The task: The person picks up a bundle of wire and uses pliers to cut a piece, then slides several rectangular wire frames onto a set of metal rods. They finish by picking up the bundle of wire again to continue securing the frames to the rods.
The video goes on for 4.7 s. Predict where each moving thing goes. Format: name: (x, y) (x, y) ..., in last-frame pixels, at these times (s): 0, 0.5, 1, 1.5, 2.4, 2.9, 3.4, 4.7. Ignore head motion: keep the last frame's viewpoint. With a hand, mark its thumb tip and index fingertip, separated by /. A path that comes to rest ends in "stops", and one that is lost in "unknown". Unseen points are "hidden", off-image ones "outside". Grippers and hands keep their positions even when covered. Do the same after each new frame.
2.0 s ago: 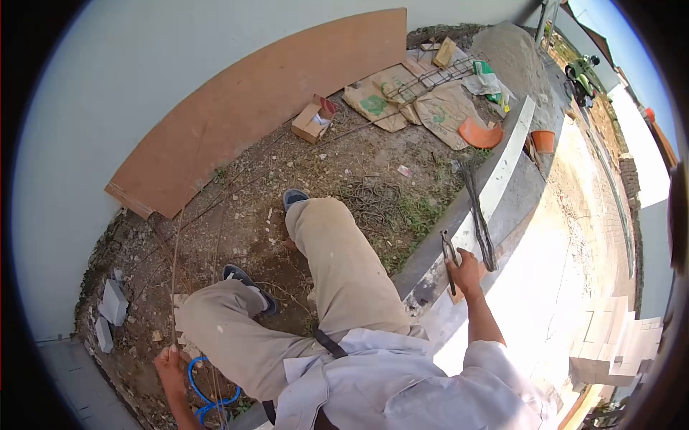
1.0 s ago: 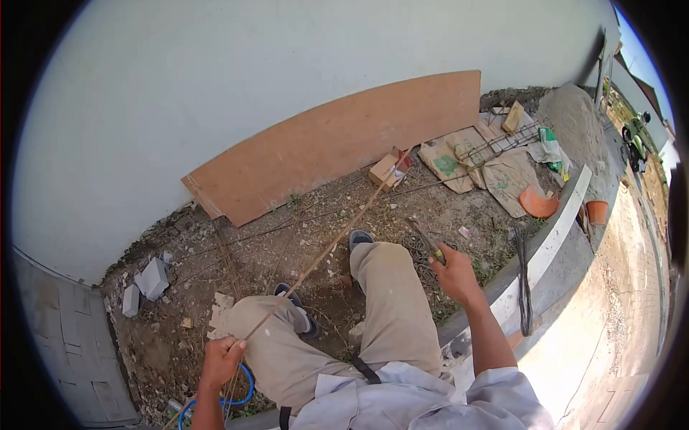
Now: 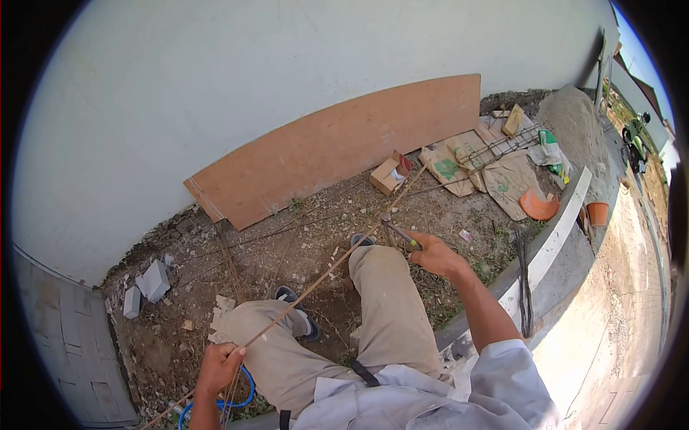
metal pliers with green handles: (404, 236) (440, 245) (417, 248) (402, 237) (395, 232) (399, 224) (399, 224) (386, 249)
single rusty metal rod: (291, 306) (303, 321) (292, 316) (289, 305) (287, 304) (287, 304) (286, 303) (325, 298)
left hand: (243, 351)/(240, 361) (238, 365)/(236, 373) (227, 368)/(226, 377) (228, 358)/(227, 370) (233, 356)/(233, 369) (236, 356)/(236, 367) (234, 356)/(233, 366) (305, 334)/(311, 350)
right hand: (413, 257)/(403, 229) (451, 271)/(439, 247) (416, 270)/(412, 244) (406, 258)/(402, 225) (397, 257)/(399, 225) (400, 250)/(404, 219) (399, 249)/(404, 221) (396, 279)/(385, 244)

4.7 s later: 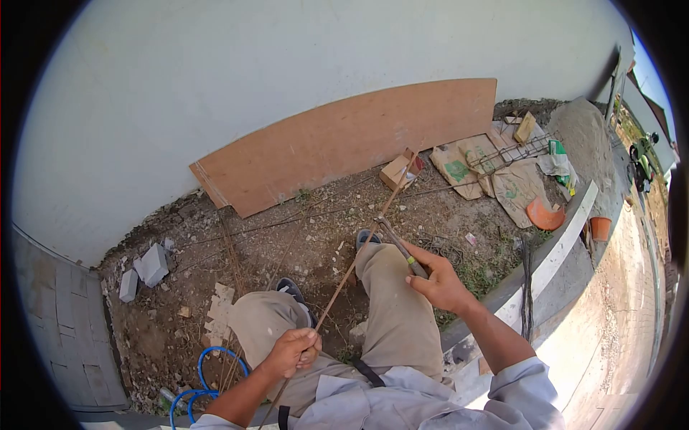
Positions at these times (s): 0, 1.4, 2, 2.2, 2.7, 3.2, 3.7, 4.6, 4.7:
metal pliers with green handles: (403, 249) (373, 243) (370, 247) (363, 245) (357, 243) (366, 244) (420, 213) (493, 309) (494, 315)
single rusty metal rod: (335, 296) (323, 300) (323, 300) (320, 298) (318, 297) (322, 308) (281, 328) (222, 317) (232, 315)
left hand: (312, 332)/(317, 348) (304, 331)/(310, 348) (307, 330)/(312, 346) (305, 327)/(311, 344) (304, 325)/(310, 341) (310, 332)/(318, 343) (255, 360)/(258, 365) (226, 318)/(226, 319) (235, 317)/(235, 318)
right hand: (411, 281)/(402, 244) (403, 271)/(381, 238) (392, 270)/(380, 241) (386, 269)/(377, 239) (379, 271)/(373, 239) (393, 270)/(382, 242) (443, 237)/(433, 208) (495, 327)/(497, 303) (495, 336)/(499, 312)

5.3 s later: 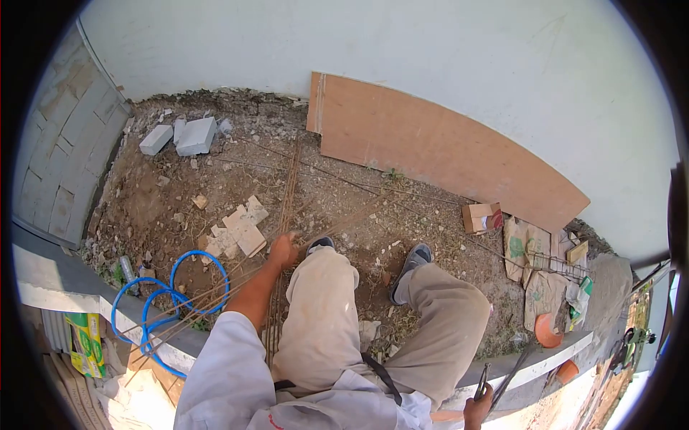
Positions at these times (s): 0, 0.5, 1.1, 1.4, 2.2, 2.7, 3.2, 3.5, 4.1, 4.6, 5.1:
metal pliers with green handles: (481, 384) (479, 384) (475, 386) (473, 382) (468, 394) stops
bundle of rusty metal rods: (269, 267) (240, 275) (251, 279) (262, 276) (276, 295) (266, 295) (311, 281) (417, 405) (580, 170) hidden hidden
left hand: (294, 246)/(294, 234) (246, 268)/(234, 265) (250, 274)/(244, 278) (259, 274)/(254, 276) (261, 276)/(255, 280) (231, 286)/(222, 288) (219, 299)/(212, 306) (269, 336)/(243, 337) (567, 390)/(471, 378) unknown
right hand: (473, 401)/(487, 385) (472, 401)/(484, 386) (466, 403)/(481, 387) (466, 401)/(479, 385) (458, 408)/(476, 396) (455, 401)/(470, 394) (479, 304)/(492, 287) (483, 272)/(438, 229) unknown

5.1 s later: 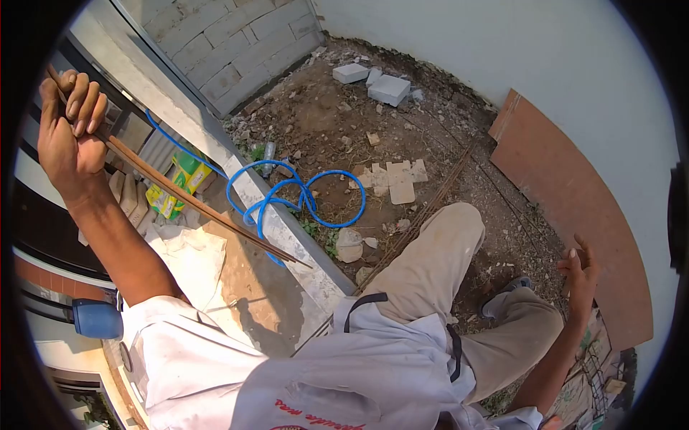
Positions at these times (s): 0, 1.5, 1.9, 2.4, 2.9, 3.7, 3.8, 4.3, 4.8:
bundle of rusty metal rods: (118, 148) (153, 209) (173, 189) (358, 170) (377, 205) (444, 182) stops
right hand: (573, 248)/(575, 235) (574, 257)/(575, 247) (579, 257)/(580, 245) (570, 308)/(578, 298) (560, 313)/(572, 307) (569, 324)/(574, 322) (577, 342)/(579, 339) outside/(584, 398) (555, 350)/(554, 351)

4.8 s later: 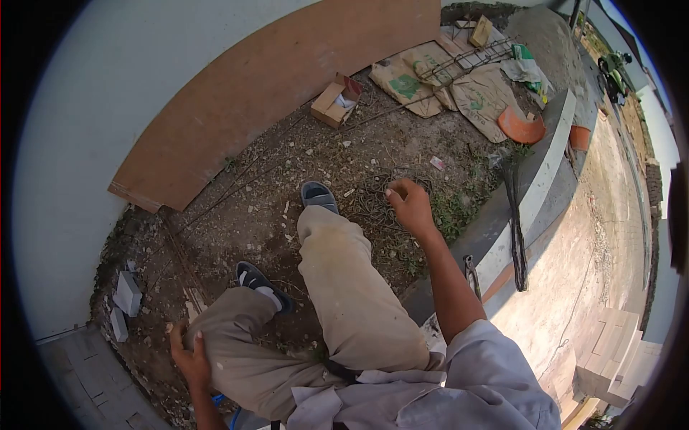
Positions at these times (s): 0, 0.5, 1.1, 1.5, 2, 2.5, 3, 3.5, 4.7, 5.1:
bunch of rectangular wire frames: hidden (392, 192) (383, 192) (384, 195) (406, 188) (365, 169) (251, 342) (255, 338) (250, 322) (244, 315)
left hand: (196, 336)/(185, 324) (195, 332)/(187, 322) (197, 329)/(189, 322) (197, 329)/(189, 322) (198, 332)/(189, 326) (208, 322)/(182, 298) (260, 353)/(244, 326) (256, 345)/(253, 329) (238, 339)/(226, 321) (245, 335)/(234, 323)
right hand: (388, 193)/(391, 190) (372, 208)/(382, 188) (369, 203)/(376, 191) (377, 205)/(381, 199) (399, 202)/(402, 197) (372, 176)/(378, 168) (268, 341)/(261, 332) (273, 343)/(255, 331) (281, 285)/(275, 273) (272, 298)/(264, 285)

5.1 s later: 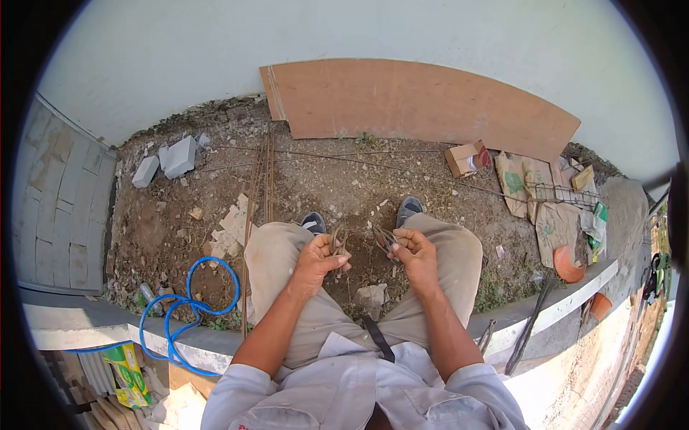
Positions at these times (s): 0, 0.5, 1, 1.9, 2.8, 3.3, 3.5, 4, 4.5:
bunch of rectangular wire frames: (361, 243) (346, 246) (357, 247) (371, 247) (359, 246) (353, 251) (358, 239) (364, 239) (368, 249)
left hand: (344, 258)/(338, 244) (342, 249)/(343, 247) (347, 245)/(349, 243) (347, 252)/(349, 235) (346, 256)/(348, 244) (354, 254)/(357, 254) (345, 248)/(347, 249) (342, 252)/(340, 248) (348, 254)/(347, 249)
right hand: (394, 246)/(394, 233) (371, 259)/(373, 254) (364, 255)/(368, 252) (401, 240)/(394, 234) (390, 237)/(385, 234) (358, 264)/(366, 258) (386, 243)/(387, 241) (396, 240)/(396, 232) (401, 245)/(400, 230)

